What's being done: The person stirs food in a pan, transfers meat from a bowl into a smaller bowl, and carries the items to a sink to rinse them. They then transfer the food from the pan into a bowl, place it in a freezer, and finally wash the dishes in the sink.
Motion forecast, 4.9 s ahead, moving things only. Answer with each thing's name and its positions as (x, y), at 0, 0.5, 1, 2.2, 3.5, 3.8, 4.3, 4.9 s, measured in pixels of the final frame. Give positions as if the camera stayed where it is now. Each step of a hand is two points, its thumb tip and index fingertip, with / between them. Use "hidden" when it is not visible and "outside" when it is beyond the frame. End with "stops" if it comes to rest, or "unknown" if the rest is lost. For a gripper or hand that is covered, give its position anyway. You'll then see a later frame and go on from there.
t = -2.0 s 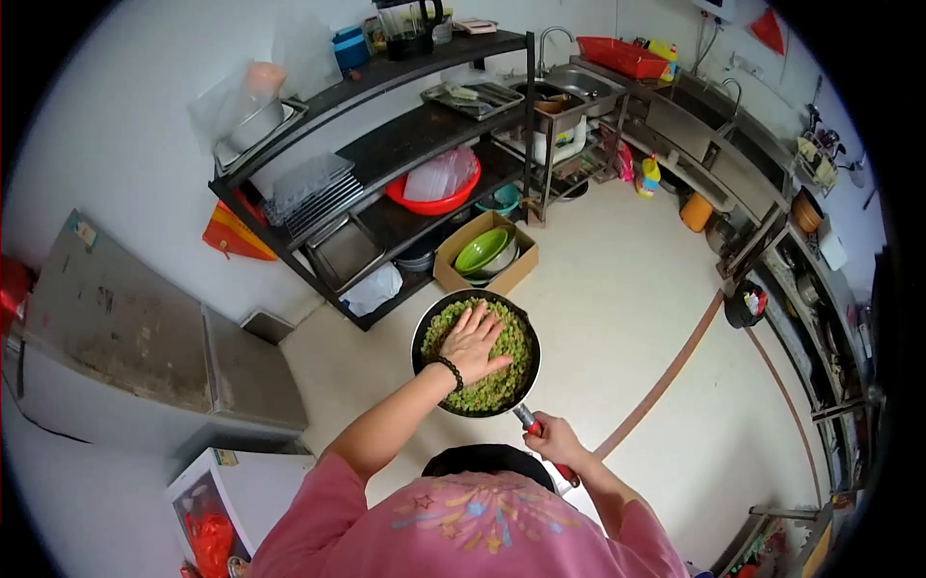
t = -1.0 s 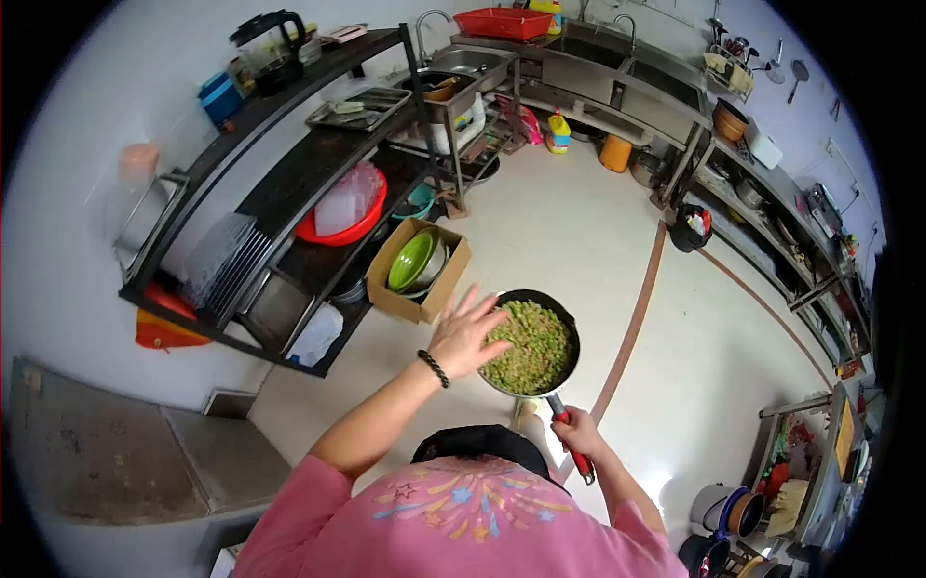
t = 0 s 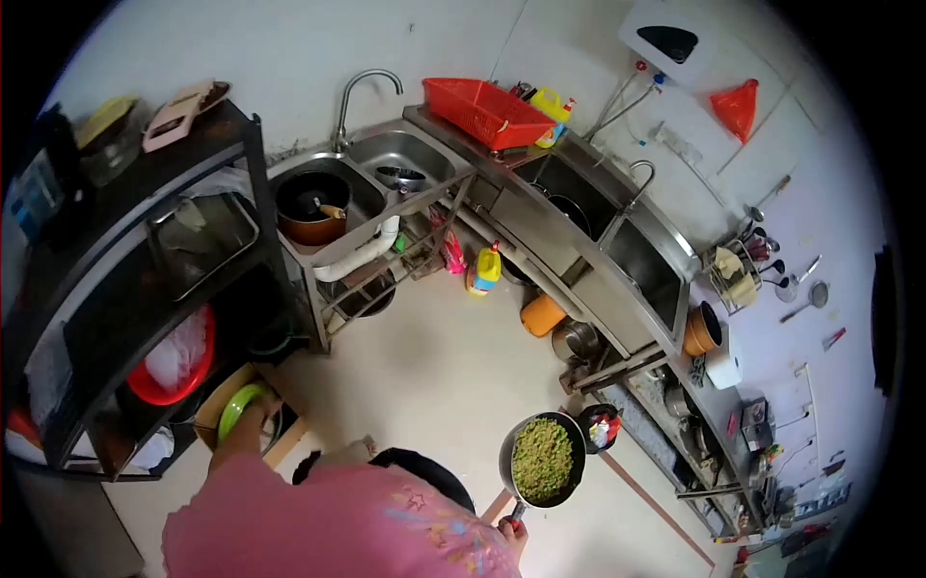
large red-handled saucepan: (543, 460) (576, 305) (510, 192) (474, 172) (455, 156) (450, 163) (451, 166) (459, 160)
thin steel faucet lever: hidden (370, 133) (361, 128) (347, 152) stops
left hand: (279, 406)/(275, 398) (439, 213)/(419, 205) (368, 139)/(356, 134) (382, 156)/(379, 160) (397, 179)/(390, 181) (366, 155)/(359, 158) (374, 150)/(372, 153) (381, 164)/(375, 166)
right hand: (503, 519)/(504, 520) (569, 358)/(569, 360) (526, 230)/(526, 231) (501, 197)/(500, 200) (485, 180)/(486, 181) (478, 187)/(479, 189) (481, 187)/(481, 190) (489, 186)/(490, 192)

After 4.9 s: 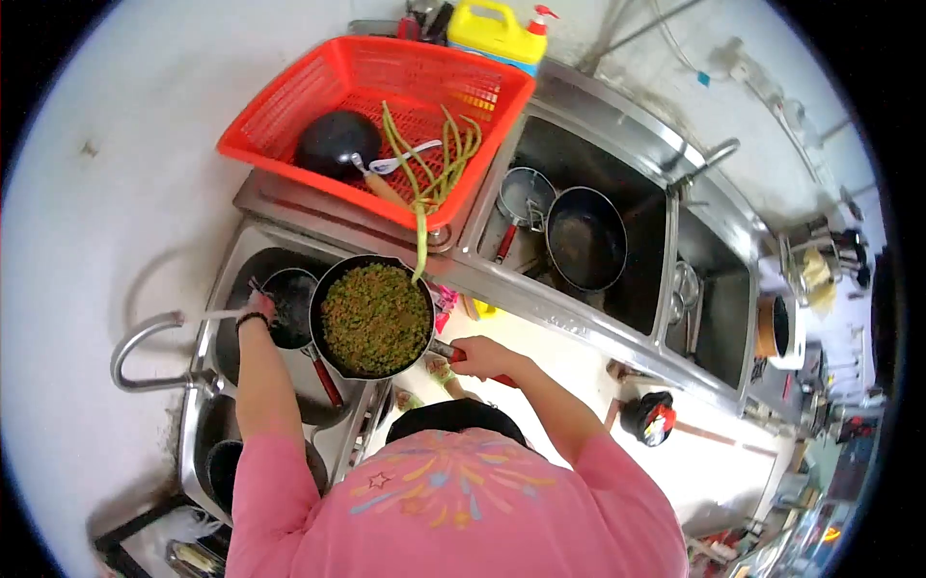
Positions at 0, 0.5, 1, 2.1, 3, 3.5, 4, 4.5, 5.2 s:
large red-handled saucepan: (372, 318) (371, 317) (372, 317) (376, 315) (376, 315) (385, 306) stops
thin steel faucet lever: (220, 387) (220, 387) (220, 387) (216, 382) (204, 383) (203, 375) (196, 381) (195, 380) (212, 377)
left hand: (265, 301)/(260, 304) (274, 313)/(270, 310) (282, 305)/(261, 314) (207, 383)/(224, 373) (191, 387)/(205, 375) (199, 374)/(203, 365) (184, 386)/(195, 373) (185, 390)/(193, 375) (209, 375)/(213, 362)

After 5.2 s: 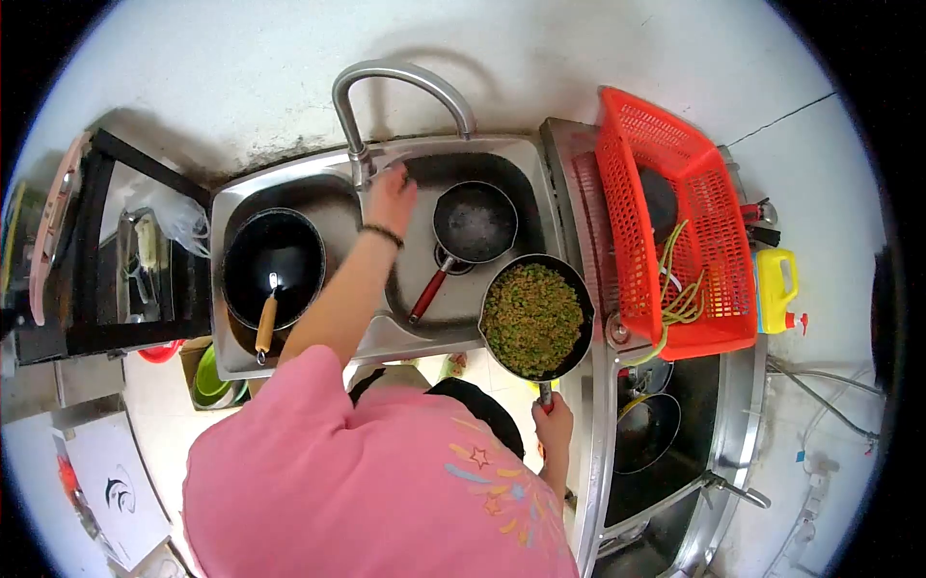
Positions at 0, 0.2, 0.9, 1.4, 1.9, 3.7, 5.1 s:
large red-handled saucepan: (537, 318) (528, 283) (482, 215) stops
left hand: (392, 179)/(406, 176) (440, 282)/(446, 284) (399, 347)/(410, 345) (390, 314)/(399, 311) (380, 273)/(383, 272) (573, 460)/(566, 459) (522, 452)/(514, 442)
right hand: (536, 405)/(541, 406) (527, 371)/(533, 374) (450, 271)/(455, 282) (433, 249)/(432, 255) (413, 257)/(407, 246) (672, 440)/(677, 427) (676, 460)/(671, 448)

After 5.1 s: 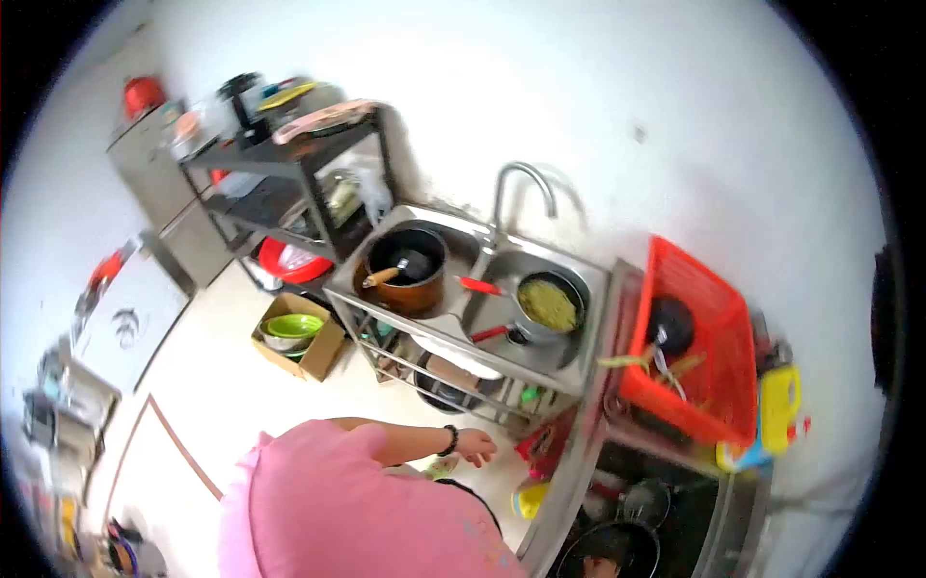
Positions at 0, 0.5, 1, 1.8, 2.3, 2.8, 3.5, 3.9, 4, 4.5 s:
round steel dish: (336, 126) (336, 126) (336, 126) (332, 119) (522, 382) (641, 571) outside (636, 565) (635, 560) (640, 554)

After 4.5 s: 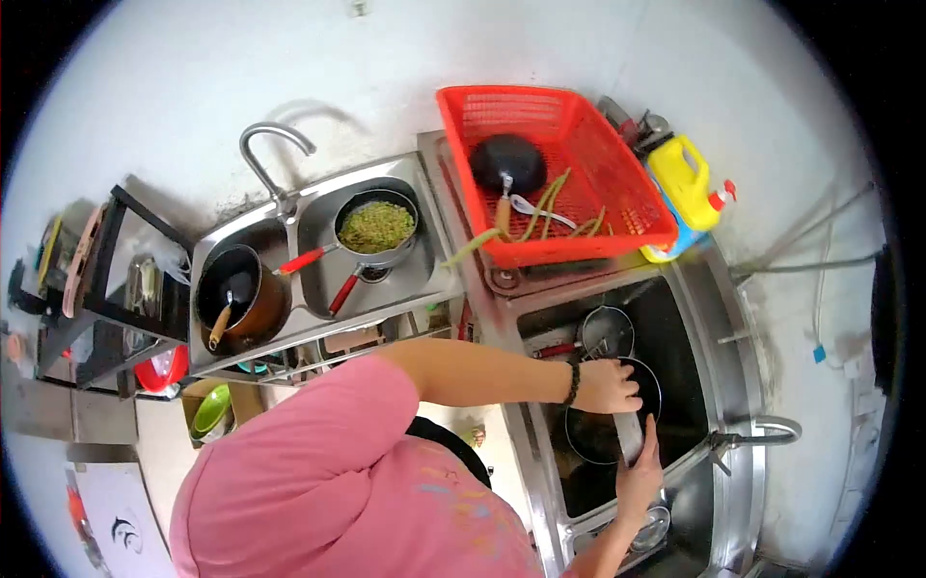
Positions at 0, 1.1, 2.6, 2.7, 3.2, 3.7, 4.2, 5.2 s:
large red-handled saucepan: (376, 228) (367, 227) (364, 204) (363, 205) (347, 200) (339, 189) (350, 179) (357, 177)
round steel dish: (627, 426) (441, 371) (392, 245) (392, 244) (385, 231) (369, 222) (377, 215) (384, 213)
left hand: (616, 402)/(633, 396) (340, 255)/(337, 268) (324, 262)/(315, 265) (323, 262)/(313, 266) (312, 259)/(300, 263) (309, 251)/(297, 256) (312, 240)/(299, 243) (313, 232)/(303, 226)
right hand: (634, 461)/(657, 425) (442, 423)/(448, 419) (388, 268)/(396, 258) (387, 267)/(394, 256) (381, 256)/(391, 243) (378, 247)/(385, 236) (384, 239)/(394, 229) (396, 235)/(406, 225)

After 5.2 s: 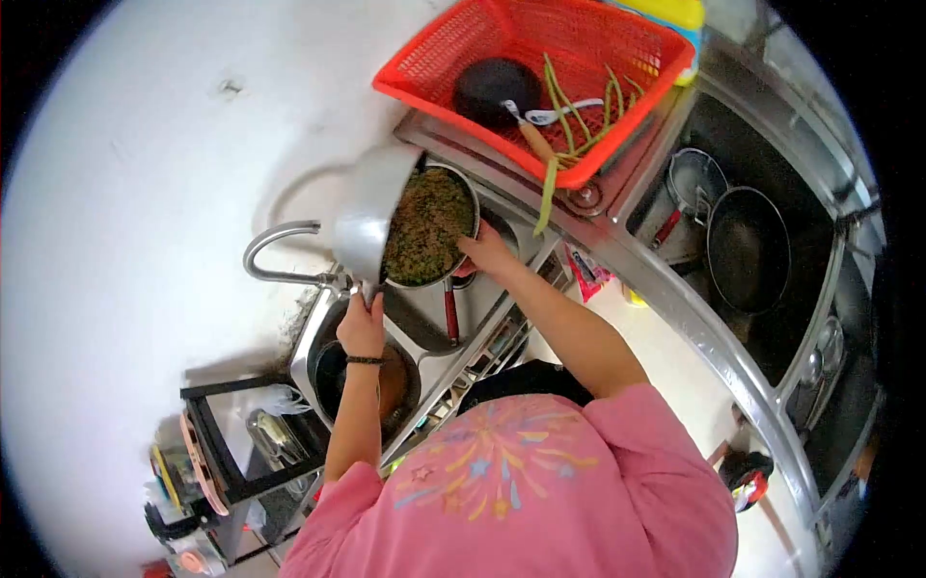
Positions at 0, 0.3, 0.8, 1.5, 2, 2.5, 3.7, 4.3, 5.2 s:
large red-handled saucepan: (376, 214) (380, 198) (378, 187) (364, 198) (349, 198) (361, 212) (373, 227) (412, 235) (356, 388)
round steel dish: (430, 225) (426, 215) (427, 209) (432, 212) (428, 220) (438, 223) (507, 266) (534, 285) (410, 520)
left hand: (381, 294)/(366, 296) (376, 285)/(361, 291) (357, 272)/(342, 275) (352, 277)/(335, 272) (346, 289)/(332, 291) (345, 304)/(330, 304) (388, 313)/(399, 329) (441, 282)/(444, 292) (403, 563)/(394, 549)
right hand: (459, 237)/(459, 219) (455, 234)/(456, 213) (459, 228)/(458, 210) (463, 228)/(463, 208) (463, 233)/(462, 211) (473, 239)/(472, 218) (554, 281)/(554, 263) (584, 311)/(581, 293) (401, 487)/(411, 482)

